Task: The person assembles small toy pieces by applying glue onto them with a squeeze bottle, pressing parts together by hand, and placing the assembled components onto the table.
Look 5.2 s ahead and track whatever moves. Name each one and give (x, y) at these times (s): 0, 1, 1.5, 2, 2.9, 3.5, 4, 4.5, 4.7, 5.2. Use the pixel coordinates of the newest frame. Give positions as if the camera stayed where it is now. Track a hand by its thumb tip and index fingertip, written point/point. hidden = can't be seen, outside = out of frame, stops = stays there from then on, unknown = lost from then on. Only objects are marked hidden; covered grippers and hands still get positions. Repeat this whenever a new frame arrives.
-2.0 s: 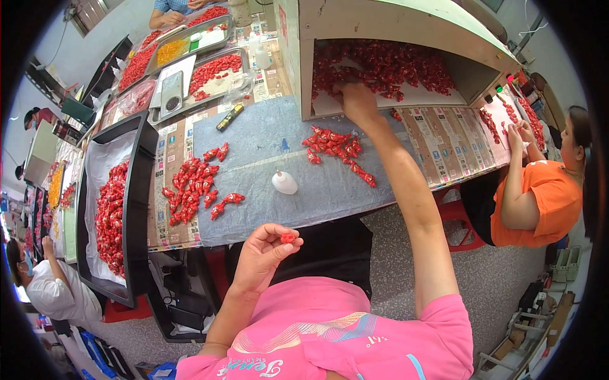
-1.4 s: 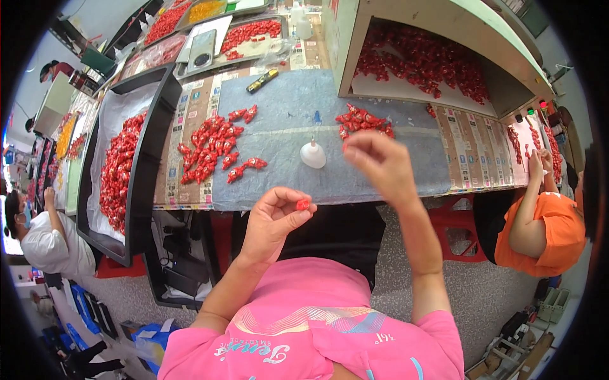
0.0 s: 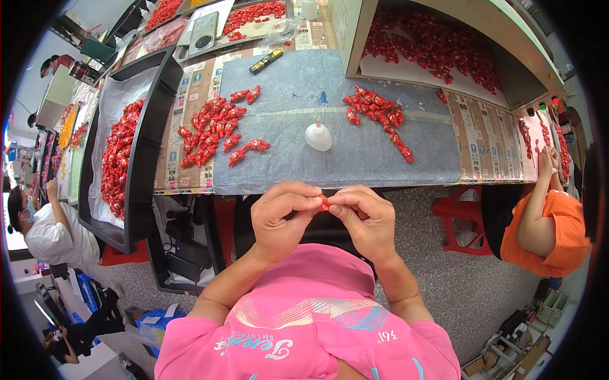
white glue squeeze bottle: (318, 137) (318, 137) (318, 137) (318, 137) (318, 137) (318, 137) (318, 137) (318, 137) (317, 137) (371, 173)
red toy body: (323, 203) (325, 201) (315, 203) (298, 186) (261, 155) stops
red toy body: (407, 155) (407, 155) (407, 155) (407, 155) (407, 155) (372, 174) (326, 203) (294, 187) (291, 182) (295, 180)
left hand: (321, 207)/(318, 204) (320, 209)/(319, 201) (307, 208)/(307, 202) (292, 191)/(288, 186) (261, 174)/(261, 171) (340, 208)/(342, 194) (320, 207)/(322, 195) (300, 195)/(301, 178) (286, 184)/(298, 177) (291, 186)/(303, 176)
right hand: (332, 208)/(333, 200) (334, 207)/(334, 195) (326, 206)/(325, 196) (329, 193)/(329, 184) (413, 161)/(420, 149) (369, 181)/(380, 165) (336, 211)/(337, 194) (335, 159)/(347, 134) (319, 149)/(327, 121) (364, 182)/(379, 156)

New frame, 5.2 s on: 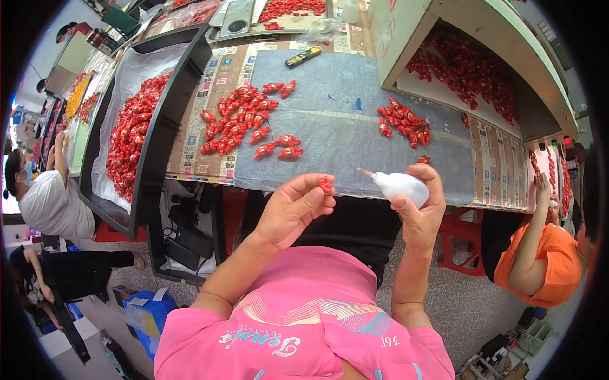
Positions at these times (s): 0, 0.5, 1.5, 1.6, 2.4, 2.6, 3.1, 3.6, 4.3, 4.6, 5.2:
white glue squeeze bottle: (402, 188) (408, 200) (406, 199) (407, 199) (405, 200) (404, 201) (404, 200) (404, 199) (408, 195) (401, 201) (401, 201)
red toy body: (325, 184) (339, 193) (343, 195) (344, 195) (341, 194) (342, 194) (343, 195) (339, 194) stops
left hand: (319, 189)/(331, 180) (329, 196)/(340, 190) (331, 197)/(342, 192) (331, 196)/(342, 192) (334, 198)/(341, 190) stops
right hand: (394, 196)/(408, 171) (401, 211)/(409, 186) (403, 204)/(407, 188) (403, 205)/(407, 189) (401, 206)/(406, 190) (400, 205)/(405, 190) (401, 204)/(405, 190) (400, 203)/(405, 190) (406, 198)/(409, 184) (395, 205)/(402, 191) (394, 204)/(400, 190)

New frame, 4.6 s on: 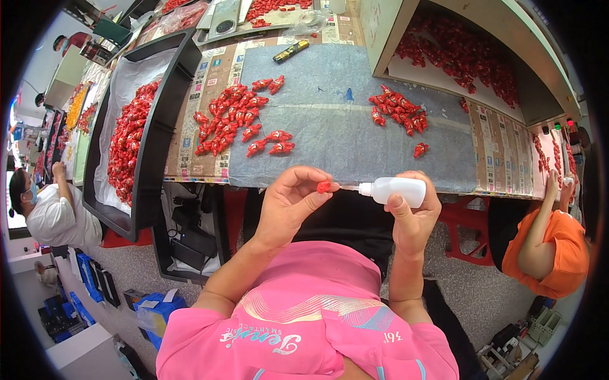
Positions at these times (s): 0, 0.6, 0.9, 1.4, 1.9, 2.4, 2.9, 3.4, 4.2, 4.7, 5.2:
white glue squeeze bottle: (396, 191) (395, 191) (382, 153) (368, 144) stops
red toy body: (324, 187) (327, 187) (321, 183) (320, 186) (321, 188) (321, 189) (328, 193) (342, 204) (346, 207) stops
small red toy part: hidden hidden hidden hidden hidden hidden (402, 141) (349, 201) (350, 206) (350, 208) (353, 211)
right hand: (390, 196)/(397, 181) (389, 195)/(396, 180) (372, 159)/(386, 146) (363, 155)/(378, 133) (430, 77)/(426, 67) (416, 68)/(414, 62) (405, 148)/(406, 139) (354, 207)/(362, 197) (355, 211)/(364, 206) (355, 214)/(364, 207) (359, 218)/(363, 196)

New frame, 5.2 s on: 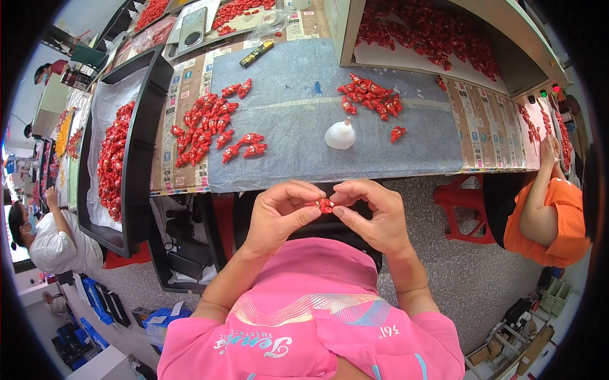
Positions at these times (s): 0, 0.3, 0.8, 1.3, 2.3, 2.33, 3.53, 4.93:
white glue squeeze bottle: (340, 135) (340, 135) (340, 135) (340, 135) (340, 135) (340, 135) (340, 135) (380, 170)
red toy body: (324, 205) (325, 207) (328, 209) (323, 208) (278, 144) (262, 137) (241, 124) (241, 124)
red toy body: (348, 106) (348, 106) (348, 106) (348, 106) (348, 106) (348, 106) (360, 109) (307, 167)
left hand: (317, 213)/(316, 199) (317, 216)/(315, 201) (320, 218)/(319, 205) (316, 217)/(311, 202) (277, 157)/(274, 147) (269, 148)/(266, 137) (310, 174)/(310, 168) (304, 174)/(309, 158)
right hand: (339, 211)/(340, 188) (338, 208)/(341, 190) (339, 197)/(345, 188) (337, 213)/(335, 200) (353, 190)/(353, 174) (355, 189)/(355, 173) (363, 119)/(365, 108) (366, 184)/(381, 157)

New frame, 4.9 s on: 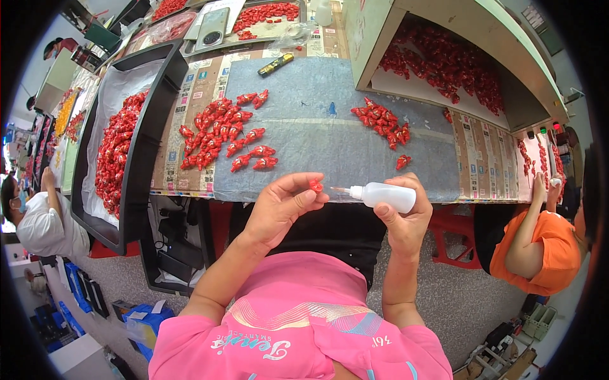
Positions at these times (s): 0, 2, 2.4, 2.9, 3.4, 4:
white glue squeeze bottle: (386, 197) hidden (379, 200) (379, 197) (353, 159) (342, 150)
left hand: (311, 192)/(317, 177) (313, 198)/(316, 184) (313, 197)/(317, 183) (312, 197)/(316, 184) (302, 199)/(307, 187) (307, 203)/(309, 190)

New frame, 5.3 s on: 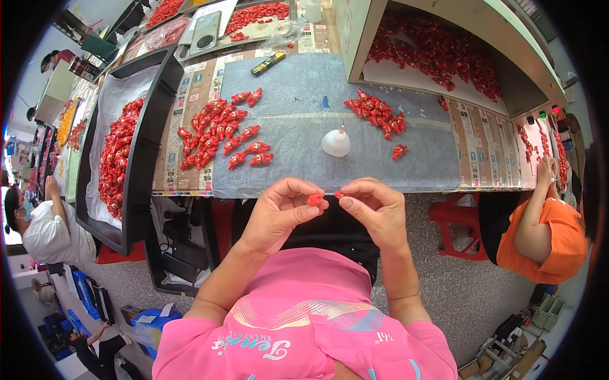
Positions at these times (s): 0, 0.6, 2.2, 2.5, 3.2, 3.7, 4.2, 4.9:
white glue squeeze bottle: (335, 142) (335, 142) (335, 142) (335, 142) (335, 142) (335, 142) (335, 142) (345, 152)
red toy body: (315, 200) (324, 207) (330, 210) (331, 211) (313, 172) (270, 132) stops
small red toy part: (339, 195) (330, 205) (337, 210) (336, 212) hidden hidden hidden hidden
red toy body: (400, 151) (400, 151) (400, 151) (400, 151) (400, 151) (396, 153) (342, 200) (300, 185)
left hand: (314, 211)/(313, 193) (324, 215)/(321, 201) (323, 220)/(317, 208) (322, 220)/(319, 208) (302, 179)/(303, 169) (263, 139)/(260, 133) (335, 209)/(333, 195) (292, 180)/(310, 173)
right hand: (342, 203)/(343, 191) (334, 214)/(336, 204) (343, 214)/(346, 200) (340, 215)/(340, 205) (364, 190)/(367, 176) (407, 159)/(403, 144) (356, 204)/(356, 194) (337, 167)/(346, 140)

